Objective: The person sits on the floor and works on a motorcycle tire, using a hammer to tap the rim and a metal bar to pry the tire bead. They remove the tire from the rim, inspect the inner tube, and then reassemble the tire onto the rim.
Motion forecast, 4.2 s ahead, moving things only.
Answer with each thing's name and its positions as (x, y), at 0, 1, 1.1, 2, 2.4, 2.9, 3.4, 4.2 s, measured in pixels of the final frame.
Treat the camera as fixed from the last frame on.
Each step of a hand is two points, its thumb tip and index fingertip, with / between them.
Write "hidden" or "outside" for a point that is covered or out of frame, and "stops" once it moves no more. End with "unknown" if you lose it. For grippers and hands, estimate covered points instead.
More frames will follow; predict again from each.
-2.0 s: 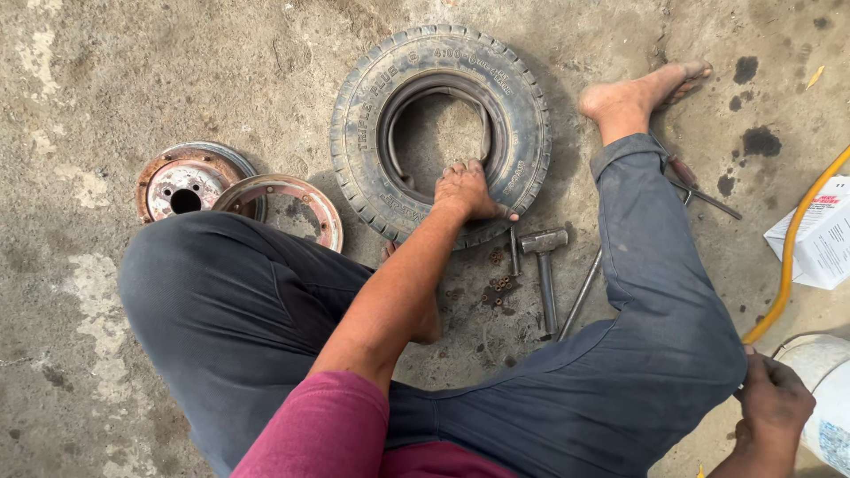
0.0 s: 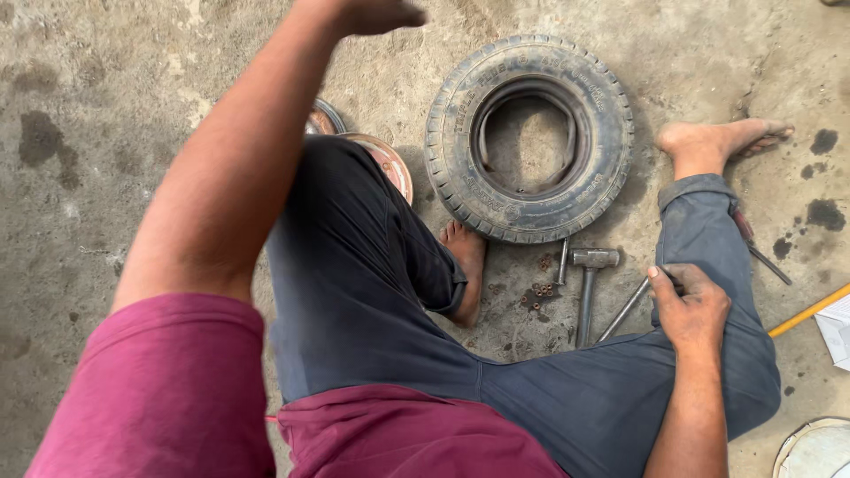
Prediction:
rusty ring-shaped rim half: (372, 173) (535, 71) (610, 130) (559, 200) (565, 193) (540, 191) stops
right hand: (651, 270)/(659, 269) (632, 255)/(643, 240) (613, 230)/(632, 202) (589, 218)/(596, 204) (581, 227)/(588, 209) (577, 225)/(581, 210) (571, 223)/(573, 216) (573, 224)/(573, 215)

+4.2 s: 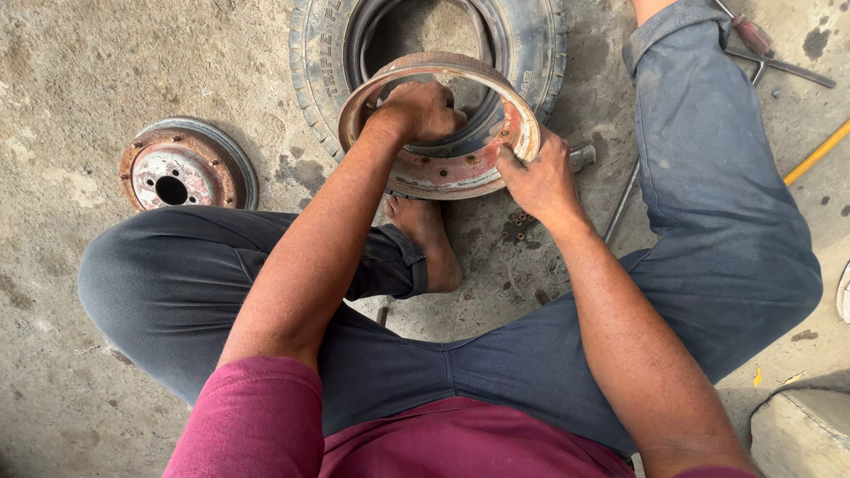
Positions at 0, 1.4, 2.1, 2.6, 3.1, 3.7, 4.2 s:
rusty ring-shaped rim half: (438, 126) (426, 61) (416, 62) (407, 65) stops
steel hammer: (580, 159) (580, 159) (580, 159) (571, 195) (585, 194) outside outside
left hand: (465, 119)/(445, 117) (457, 93)/(446, 100) (472, 172)/(434, 109) (423, 197)/(436, 117) (432, 193)/(446, 121) (449, 194)/(454, 116) (447, 181)/(453, 111)
right hand: (503, 149)/(499, 135) (490, 111)/(507, 114) (555, 114)/(567, 119) (564, 167)/(593, 171) (566, 183)/(584, 185) outside outside/(481, 16)

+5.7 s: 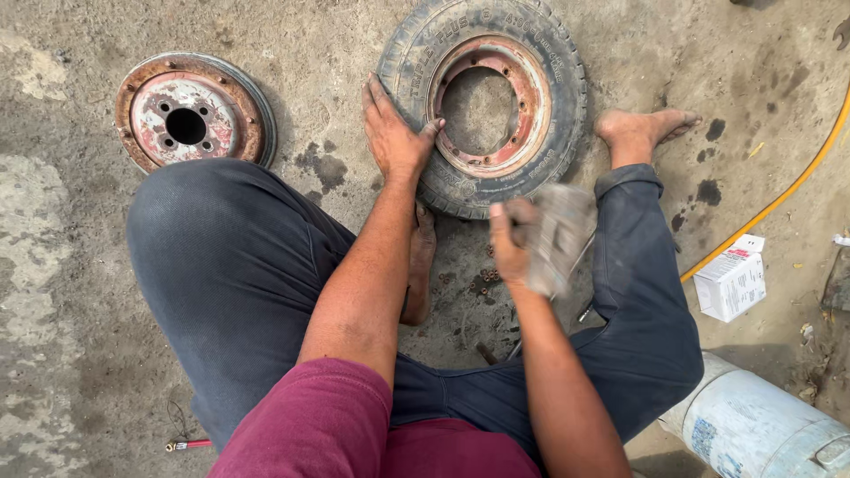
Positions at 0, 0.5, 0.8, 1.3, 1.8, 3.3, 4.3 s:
worn gray tire with inner tube: (481, 106) (481, 106) (481, 106) (481, 106) (503, 98) (570, 139) (570, 109)
rusty ring-shaped rim half: (489, 106) (489, 106) (489, 106) (489, 106) (519, 99) (587, 181) hidden
steel hammer: (551, 242) (600, 222) (555, 194) (566, 235) (569, 261) (586, 227) (586, 227)
left hand: (442, 124)/(364, 75) (428, 118)/(359, 70) (430, 118)/(361, 70) (451, 117)/(428, 58) (499, 215)/(543, 157) (609, 223)/(687, 146) (630, 207)/(729, 117)
right hand: (493, 209)/(501, 222) (526, 211)/(533, 227) (517, 231)/(530, 244) (547, 263)/(564, 259) (547, 235)/(553, 232) (499, 176)/(501, 175) (487, 157)/(493, 134)

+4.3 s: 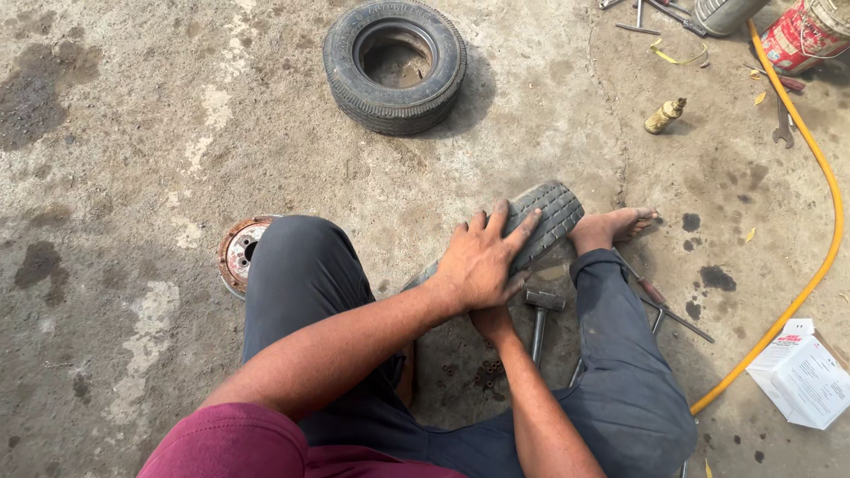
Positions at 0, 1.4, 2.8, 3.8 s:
worn gray tire with inner tube: (505, 246) (502, 249) (516, 242) (487, 280)
left hand: (525, 280)/(537, 208) (521, 271)/(538, 202) (537, 269)/(548, 202) (507, 219)/(469, 185)
right hand: (466, 296)/(467, 279) (463, 300)/(469, 277) (487, 292)/(489, 266) (486, 304)/(470, 293)

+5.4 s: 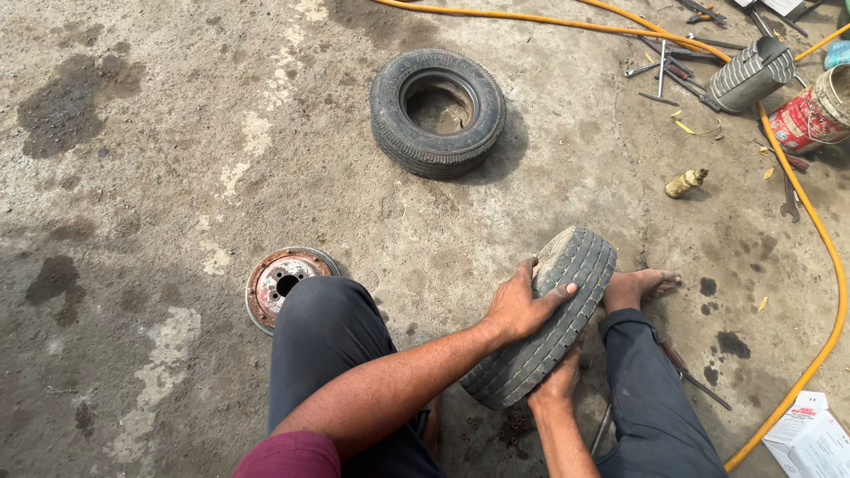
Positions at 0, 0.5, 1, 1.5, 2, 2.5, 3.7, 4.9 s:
worn gray tire with inner tube: (541, 316) (545, 322) (547, 315) (540, 322) (523, 326) (515, 334) (514, 332) (564, 359)
left hand: (573, 287)/(529, 257) (573, 290)/(537, 256) (568, 288)/(535, 254) (566, 289)/(534, 255) (555, 280)/(517, 246) (545, 285)/(519, 265) (539, 285)/(512, 271) (596, 396)/(613, 315)
right hand: (583, 331)/(554, 308) (581, 330)/(562, 310) (589, 323)/(563, 304) (584, 334)/(555, 311) (565, 335)/(533, 316) (497, 373)/(489, 358) (482, 381)/(486, 371) (483, 396)/(486, 373)

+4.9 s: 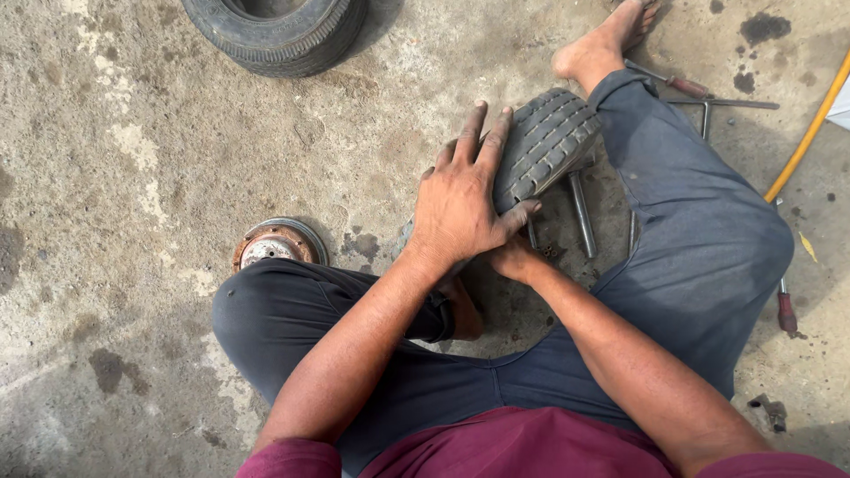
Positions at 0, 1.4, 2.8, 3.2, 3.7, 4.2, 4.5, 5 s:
worn gray tire with inner tube: (511, 166) (485, 199) (466, 182) (475, 178) (472, 162) (468, 159) (472, 157) (491, 155)
rusty ring-shaped rim half: hidden (497, 198) (481, 184) hidden hidden hidden hidden hidden
left hand: (537, 207)/(501, 104) (493, 190)/(427, 140) (464, 154)/(396, 120) (458, 194)/(428, 165) (461, 189)/(447, 169) (453, 177)/(445, 155) (450, 170)/(450, 160) (469, 170)/(470, 158)
right hand: (474, 242)/(465, 219) (467, 237)/(459, 233) (465, 215)/(448, 222) (517, 170)/(477, 183) (520, 174)/(477, 182) (516, 163)/(482, 166) (518, 166)/(480, 176) (531, 159)/(491, 163)

